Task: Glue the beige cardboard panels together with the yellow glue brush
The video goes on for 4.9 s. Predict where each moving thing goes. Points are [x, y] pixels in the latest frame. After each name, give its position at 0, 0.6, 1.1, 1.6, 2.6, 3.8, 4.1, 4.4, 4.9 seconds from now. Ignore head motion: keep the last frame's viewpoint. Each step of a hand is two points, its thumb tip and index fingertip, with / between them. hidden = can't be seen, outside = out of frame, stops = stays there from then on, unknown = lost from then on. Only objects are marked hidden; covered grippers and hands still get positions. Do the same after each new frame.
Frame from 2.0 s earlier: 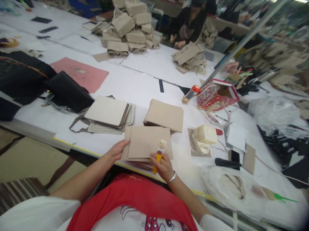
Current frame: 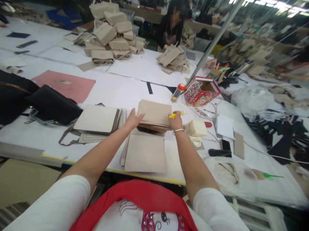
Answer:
yellow glue brush: [176, 115] [171, 156] [210, 153] [208, 144] [222, 137] [181, 105] [186, 125] [164, 109] [175, 101]
left hand: [144, 115]/[137, 109] [138, 170]/[146, 158] [139, 169]/[144, 158] [142, 164]/[144, 156] [158, 133]/[158, 123] [156, 133]/[158, 124] [157, 130]/[157, 125] [158, 125]/[158, 121] [158, 125]/[158, 119]
right hand: [170, 114]/[174, 114] [167, 154]/[168, 151] [214, 149]/[207, 150] [204, 143]/[203, 144] [214, 132]/[212, 133] [179, 104]/[178, 107] [183, 121]/[181, 124] [162, 105]/[161, 108] [171, 99]/[170, 102]

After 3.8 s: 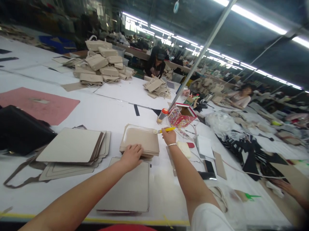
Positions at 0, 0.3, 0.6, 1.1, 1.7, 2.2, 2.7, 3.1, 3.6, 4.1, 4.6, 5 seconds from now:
yellow glue brush: [165, 130] [171, 151] [149, 135] [159, 126] [193, 162] [167, 171] [160, 197] [150, 191] [150, 188] [151, 186] [151, 184] [149, 184]
beige cardboard panel: [141, 139] [141, 139] [141, 139] [141, 139] [144, 139] [136, 148] [129, 183] [124, 181] [125, 180] [125, 180] [127, 178] [125, 179]
left hand: [142, 160]/[144, 150] [143, 157]/[143, 151] [143, 151]/[144, 147] [144, 151]/[144, 144] [140, 146]/[141, 147] [133, 169]/[129, 157] [103, 188]/[102, 190] [101, 185]/[98, 191] [103, 185]/[96, 191] stops
right hand: [163, 129]/[162, 132] [167, 147]/[166, 150] [147, 133]/[147, 134] [156, 124]/[155, 127] [190, 156]/[186, 149] [160, 166]/[162, 163] [152, 195]/[155, 191] [144, 189]/[147, 187] [144, 187]/[146, 185] [146, 186]/[148, 183] [144, 185]/[147, 182] [143, 185]/[146, 181]

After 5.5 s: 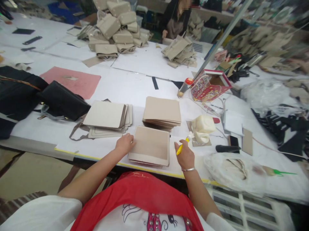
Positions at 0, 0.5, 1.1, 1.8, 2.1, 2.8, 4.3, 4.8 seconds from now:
yellow glue brush: [183, 146] [150, 128] [198, 142] [181, 155] [190, 154] [173, 147] [169, 129] [184, 138]
thin white strip: hidden hidden hidden [178, 150] [183, 149] [155, 141] [151, 130] [155, 131]
left hand: [135, 142]/[134, 142] [148, 152]/[150, 145] [149, 151]/[151, 146] [150, 152]/[151, 146] [161, 153]/[159, 141] [146, 135]/[146, 134] [139, 130]/[136, 133] unknown
right hand: [175, 143]/[179, 141] [147, 125]/[147, 127] [195, 139]/[193, 139] [179, 157]/[178, 154] [183, 155]/[184, 152] [168, 149]/[169, 144] [164, 132]/[165, 127] [181, 139]/[182, 132]

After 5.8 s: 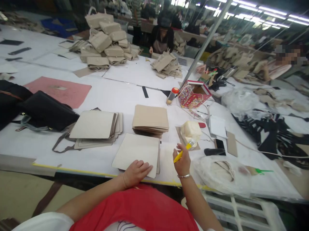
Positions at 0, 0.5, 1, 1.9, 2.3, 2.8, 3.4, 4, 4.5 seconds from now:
yellow glue brush: [183, 151] [175, 124] [147, 106] [174, 130] [140, 109] [152, 113] [196, 131] [173, 146] [161, 150]
beige cardboard panel: [151, 117] [151, 117] [151, 117] [151, 117] [151, 117] [151, 117] [153, 107] [145, 141] [139, 150]
left hand: [146, 173]/[152, 166] [156, 155]/[159, 145] [156, 133]/[156, 125] [157, 133]/[156, 127] [156, 129]/[160, 123] unknown
right hand: [175, 150]/[179, 143] [179, 122]/[171, 121] [144, 104]/[145, 107] [172, 129]/[170, 127] [138, 108]/[139, 108] [149, 114]/[147, 113] [191, 125]/[189, 122] [165, 146]/[169, 145] [156, 149]/[158, 149]

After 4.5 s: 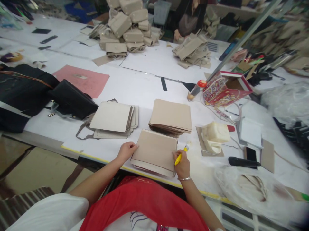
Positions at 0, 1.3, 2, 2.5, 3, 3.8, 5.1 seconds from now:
yellow glue brush: [181, 155] [180, 154] [178, 153] [181, 151] [157, 137] [204, 171] [185, 169]
left hand: [138, 145]/[136, 150] [141, 145]/[136, 149] [139, 144]/[135, 147] [140, 145]/[135, 141] [154, 173]/[159, 158] [158, 177]/[162, 160] [158, 150]/[157, 149]
right hand: [175, 153]/[177, 153] [175, 153]/[176, 152] [173, 153]/[174, 151] [172, 154]/[178, 150] [159, 133]/[156, 136] [199, 168]/[199, 164] [178, 170]/[179, 166]

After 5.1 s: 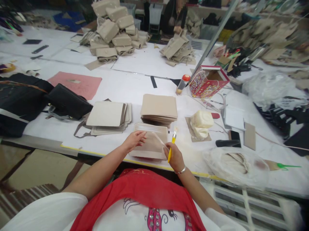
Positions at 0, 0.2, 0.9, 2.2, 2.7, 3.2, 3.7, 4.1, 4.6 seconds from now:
yellow glue brush: [171, 148] [165, 145] [172, 136] [168, 125] [171, 136] [166, 140] [178, 139] [182, 139] [166, 98]
cream bag panel: [105, 114] [105, 114] [105, 114] [105, 114] [105, 114] [105, 113] [121, 128] [148, 138] [149, 141]
thin white strip: [155, 137] [151, 139] [151, 133] [149, 128] [153, 128] [153, 128] [153, 128] hidden hidden
left hand: [146, 133]/[147, 134] [143, 129]/[147, 136] [139, 129]/[138, 130] [137, 127]/[134, 122] [146, 138]/[147, 130] [110, 128]/[109, 118] [121, 144]/[127, 143] [154, 158]/[154, 156] [167, 122]/[167, 112]
right hand: [166, 149]/[166, 145] [159, 150]/[157, 146] [164, 136]/[168, 133] [162, 128]/[164, 124] [167, 138]/[167, 132] [161, 143]/[163, 136] [171, 139]/[174, 134] [175, 141]/[178, 136] [165, 94]/[163, 98]

